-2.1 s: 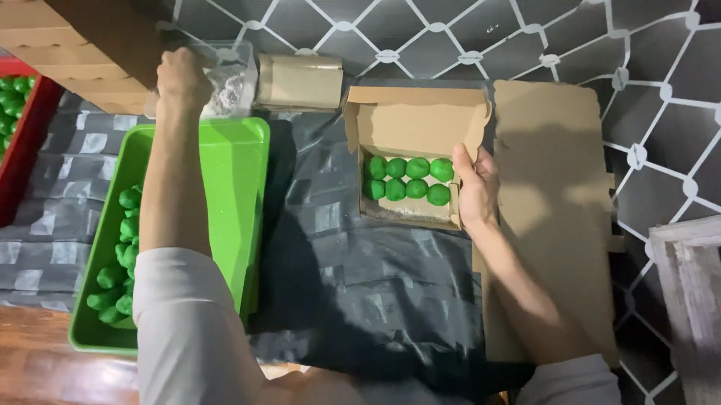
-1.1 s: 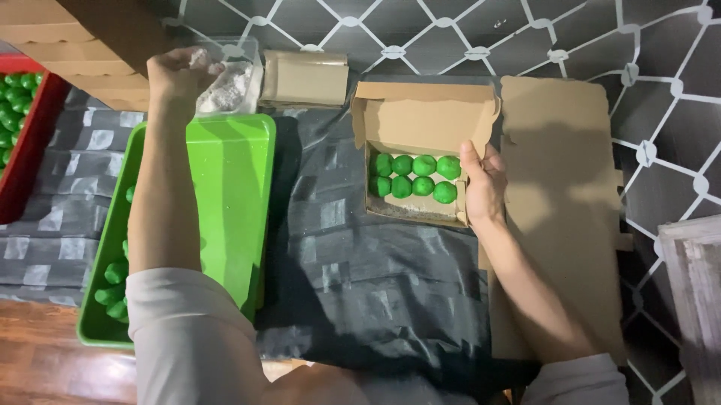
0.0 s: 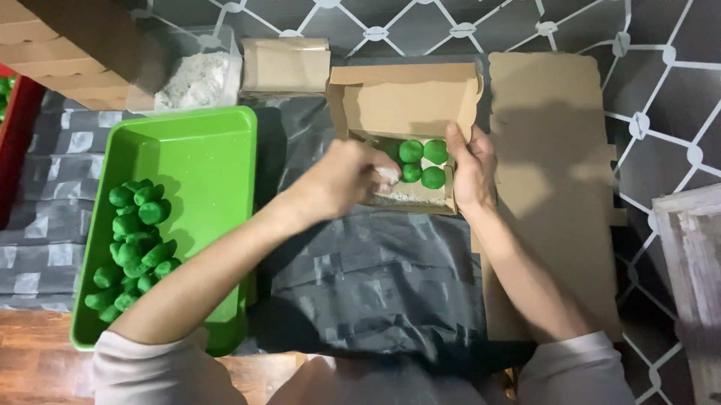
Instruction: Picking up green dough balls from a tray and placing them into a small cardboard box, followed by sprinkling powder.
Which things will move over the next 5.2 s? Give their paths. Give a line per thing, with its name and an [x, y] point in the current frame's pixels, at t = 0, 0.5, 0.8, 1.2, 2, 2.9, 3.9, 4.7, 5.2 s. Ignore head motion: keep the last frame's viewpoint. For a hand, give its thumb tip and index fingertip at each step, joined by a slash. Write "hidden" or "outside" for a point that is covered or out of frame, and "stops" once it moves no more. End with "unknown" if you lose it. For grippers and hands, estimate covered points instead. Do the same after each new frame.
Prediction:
clump of white powder: [386, 175] [424, 188] [434, 188] [442, 189] [429, 189] stops
left hand: [386, 186]/[399, 180] [396, 196]/[414, 200] [407, 192]/[420, 196] [418, 195]/[428, 200] [375, 198]/[389, 196] [368, 187]/[378, 200] [386, 194]/[398, 203] [417, 198]/[433, 208] [415, 204]/[437, 215]
right hand: [444, 118]/[439, 134] [444, 121]/[445, 140] [446, 123]/[447, 142] [445, 122]/[445, 141] [447, 128]/[447, 145] [448, 129]/[449, 150] [446, 131]/[450, 155] [446, 131]/[445, 149] [448, 137]/[446, 151]

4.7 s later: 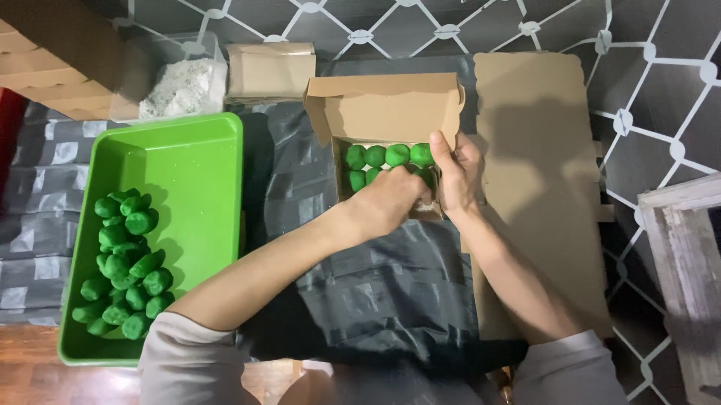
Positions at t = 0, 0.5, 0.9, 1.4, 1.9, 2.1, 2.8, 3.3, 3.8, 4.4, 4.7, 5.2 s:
left hand: [407, 200]/[423, 211] [404, 207]/[426, 218] [380, 206]/[391, 211] [360, 206]/[370, 207] [353, 199]/[359, 207] [362, 197]/[369, 207] [402, 211]/[418, 219] [201, 111]/[216, 116] [150, 101]/[179, 80] [153, 80]/[159, 88] [147, 72]/[156, 79] [198, 111]/[191, 120]
right hand: [433, 134]/[433, 151] [435, 139]/[434, 153] [434, 137]/[433, 150] [431, 134]/[434, 149] [431, 132]/[436, 151] [428, 132]/[434, 152] [430, 134]/[428, 147] [438, 137]/[439, 155] [440, 135]/[432, 131] [439, 134]/[431, 136] [439, 133]/[431, 128] [437, 132]/[426, 124]

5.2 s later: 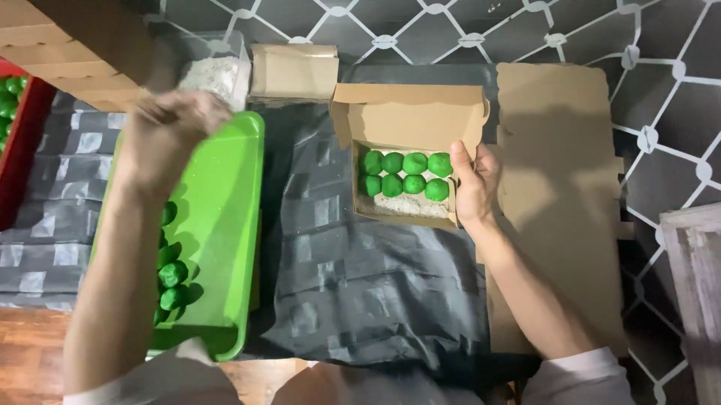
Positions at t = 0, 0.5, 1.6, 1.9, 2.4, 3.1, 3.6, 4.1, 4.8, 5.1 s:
small brown cardboard box: [408, 155] [405, 160] [401, 164] [402, 165] [397, 165] [398, 164] [397, 163] [395, 165] [401, 164] [404, 158]
left hand: [222, 115]/[217, 124] [369, 206]/[385, 213] [365, 211]/[369, 217] [386, 201]/[386, 206] [402, 207]/[407, 214] [416, 220]/[424, 229] [362, 209]/[365, 213] [367, 204]/[374, 217] [242, 141]/[254, 151] [158, 41]/[169, 46]
right hand: [457, 145]/[446, 136] [446, 140]/[447, 159] [454, 150]/[458, 171] [451, 152]/[451, 170] [451, 154]/[448, 163] [452, 152]/[452, 166] [453, 151]/[453, 166] [451, 154]/[449, 165] [451, 149]/[469, 176] [451, 145]/[465, 169]

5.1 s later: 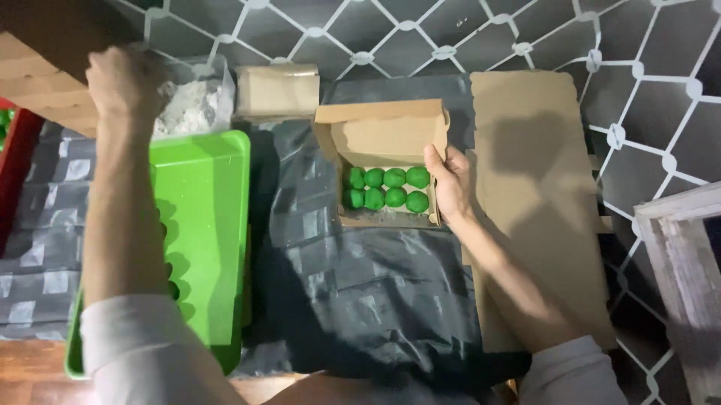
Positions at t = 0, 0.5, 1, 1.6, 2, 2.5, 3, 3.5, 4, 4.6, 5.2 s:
small brown cardboard box: [385, 164] [393, 168] [389, 160] [388, 156] [388, 166] [387, 190] stops
left hand: [144, 65]/[155, 70] [163, 108]/[168, 101] [156, 94]/[173, 101] [231, 112]/[241, 85] [334, 153]/[334, 136] [333, 201]/[343, 169] [338, 227]/[338, 187] [342, 225]/[340, 182] [353, 228]/[351, 185] [343, 223]/[341, 200] [357, 203]/[341, 199]
right hand: [428, 149]/[444, 172] [428, 145]/[436, 163] [440, 138]/[433, 136] [436, 136]/[430, 128] [437, 152]/[440, 138] [446, 208]/[440, 157] [434, 221]/[434, 181] [438, 212]/[442, 187] [429, 219]/[438, 190] [439, 216]/[444, 196] [431, 210]/[440, 181]

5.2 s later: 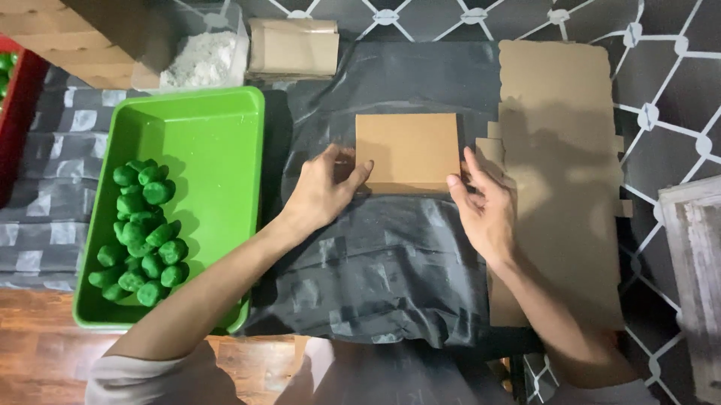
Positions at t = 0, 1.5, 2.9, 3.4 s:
small brown cardboard box: [408, 152] [137, 125] [78, 110] [80, 107]
left hand: [377, 168]/[359, 164] [111, 153]/[93, 149] [77, 154]/[55, 122] [75, 153]/[63, 124]
right hand: [454, 179]/[466, 150] [334, 165]/[335, 115] [447, 185]/[432, 178] [266, 215]/[253, 173]

